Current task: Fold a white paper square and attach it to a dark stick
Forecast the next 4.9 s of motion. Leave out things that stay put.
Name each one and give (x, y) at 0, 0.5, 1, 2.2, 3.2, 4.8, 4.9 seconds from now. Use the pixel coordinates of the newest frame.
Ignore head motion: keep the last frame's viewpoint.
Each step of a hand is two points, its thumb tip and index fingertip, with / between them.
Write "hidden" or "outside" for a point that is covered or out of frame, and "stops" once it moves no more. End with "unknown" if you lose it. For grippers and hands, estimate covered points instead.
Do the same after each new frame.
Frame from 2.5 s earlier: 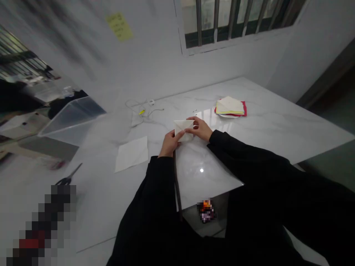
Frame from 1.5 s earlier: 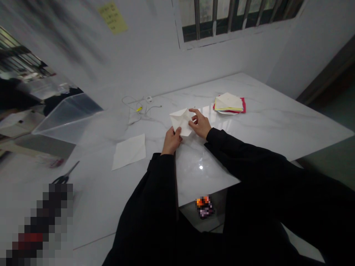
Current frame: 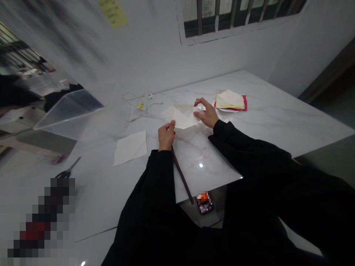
creased white paper square: (181, 117) (185, 118) (189, 119) (189, 118) (227, 96) stops
creased white paper square: (130, 148) (130, 148) (130, 148) (130, 148) (130, 148) hidden (151, 130)
long dark brown stick: (181, 173) (176, 176) (174, 177) (174, 177) (185, 170) (181, 165) (181, 165)
left hand: (174, 119)/(172, 130) (179, 120)/(173, 131) (188, 128)/(184, 132) (187, 129)/(181, 131) (174, 129)/(178, 122) unknown
right hand: (196, 114)/(193, 108) (195, 117)/(191, 111) (196, 111)/(195, 108) (196, 112)/(193, 112) (218, 98)/(221, 92) (194, 122)/(193, 123) (194, 122)/(193, 124)

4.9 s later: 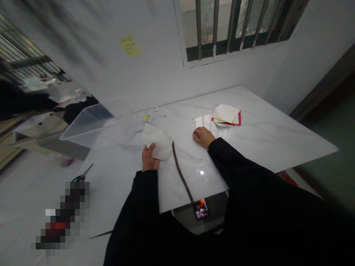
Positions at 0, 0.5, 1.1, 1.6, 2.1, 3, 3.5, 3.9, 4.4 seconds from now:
creased white paper square: (157, 143) (163, 144) (180, 143) (179, 141) (181, 145) (182, 143) (181, 143) (180, 144) (183, 146)
left hand: (156, 142)/(155, 140) (162, 144)/(161, 141) (176, 145)/(173, 144) (176, 142)/(173, 142) (178, 144)/(176, 144) (180, 144)/(179, 144) (181, 145)/(181, 145) (183, 145)/(181, 147) (184, 146)/(183, 148)
right hand: (194, 134)/(194, 135) (185, 139)/(184, 139) (186, 140)/(191, 139) (189, 135)/(190, 139) (185, 140)/(185, 144) (184, 142)/(190, 145) (184, 142)/(192, 146) (184, 143)/(192, 146) (188, 135)/(189, 142)

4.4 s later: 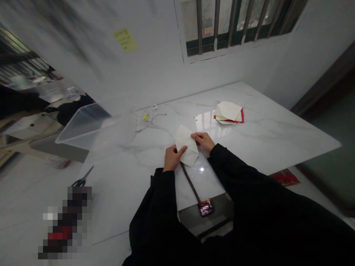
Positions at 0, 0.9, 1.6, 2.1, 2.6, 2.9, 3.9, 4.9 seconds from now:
creased white paper square: (186, 146) (182, 143) (179, 142) (176, 141) (182, 143) (183, 143) (186, 142) (189, 133)
left hand: (187, 146)/(186, 148) (184, 144)/(182, 146) (179, 143)/(179, 146) (177, 142)/(177, 144) (184, 144)/(183, 146) (184, 144)/(183, 146) (185, 144)/(184, 146) (187, 146)/(185, 146)
right hand: (191, 135)/(191, 141) (188, 138)/(193, 146) (186, 142)/(194, 149) (186, 143)/(192, 150) (185, 145)/(189, 148) (186, 144)/(188, 146) (186, 143)/(187, 145) (188, 138)/(189, 139)

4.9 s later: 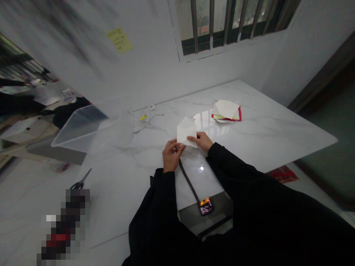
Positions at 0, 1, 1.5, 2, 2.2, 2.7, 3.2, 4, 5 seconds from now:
creased white paper square: (187, 133) (184, 136) (182, 138) (182, 139) (182, 139) (183, 138) (183, 137) (184, 138) (189, 134)
left hand: (185, 146)/(183, 146) (183, 145)/(171, 134) (184, 145)/(175, 137) (181, 144)/(173, 136) (181, 144)/(173, 136) (183, 145)/(173, 136) (182, 144)/(173, 136) (185, 145)/(176, 137) (188, 146)/(185, 151)
right hand: (186, 138)/(187, 138) (184, 142)/(186, 142) (185, 141)/(185, 141) (184, 144)/(185, 144) (183, 145)/(187, 145) (184, 143)/(186, 144) (184, 144)/(185, 143) (184, 143)/(184, 139) (187, 136)/(190, 134)

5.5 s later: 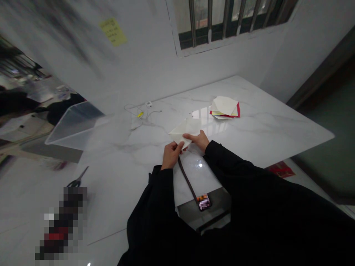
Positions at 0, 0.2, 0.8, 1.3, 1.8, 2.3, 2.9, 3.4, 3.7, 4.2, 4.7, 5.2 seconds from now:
creased white paper square: (185, 132) (186, 131) (186, 130) (187, 130) (185, 132) (187, 130) (178, 135) (179, 135) (179, 135) (181, 135) stops
left hand: (186, 142)/(185, 148) (187, 142)/(185, 149) (187, 142)/(184, 152) (182, 138)/(180, 143) (170, 129)/(171, 138) (185, 136)/(183, 135) (179, 137)/(178, 136) (179, 137)/(179, 136) (179, 136)/(179, 135) (182, 137)/(180, 136) stops
right hand: (183, 135)/(185, 134) (183, 134)/(185, 135) (183, 134)/(186, 132) (184, 132)/(186, 130) (183, 134)/(185, 131) (183, 133)/(186, 130) (187, 129)/(191, 132) (185, 134)/(186, 136) (185, 136)/(188, 140) (184, 137)/(185, 139) stops

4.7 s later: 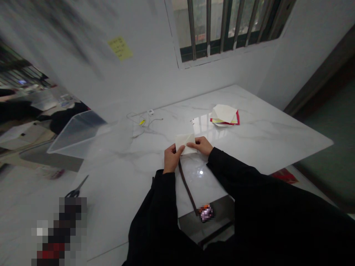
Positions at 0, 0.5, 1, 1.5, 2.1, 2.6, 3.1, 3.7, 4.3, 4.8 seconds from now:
creased white paper square: (185, 144) (186, 144) (185, 145) (179, 143) (174, 144) (175, 145) (175, 145) (176, 145) (180, 143) (181, 144)
left hand: (186, 146)/(184, 143) (187, 145)/(185, 143) (186, 145)/(185, 144) (179, 144)/(178, 143) (174, 144)/(174, 145) (175, 146)/(175, 147) (174, 145)/(175, 147) (177, 145)/(176, 145) (182, 145)/(181, 143) (183, 145)/(183, 143)
right hand: (186, 145)/(187, 145) (186, 145)/(186, 145) (185, 146)/(186, 146) (189, 139)/(188, 145) (197, 131)/(197, 128) (194, 124)/(193, 123) (197, 125)/(198, 126) (192, 135)/(193, 134) (184, 147)/(184, 146) (185, 147)/(185, 146)

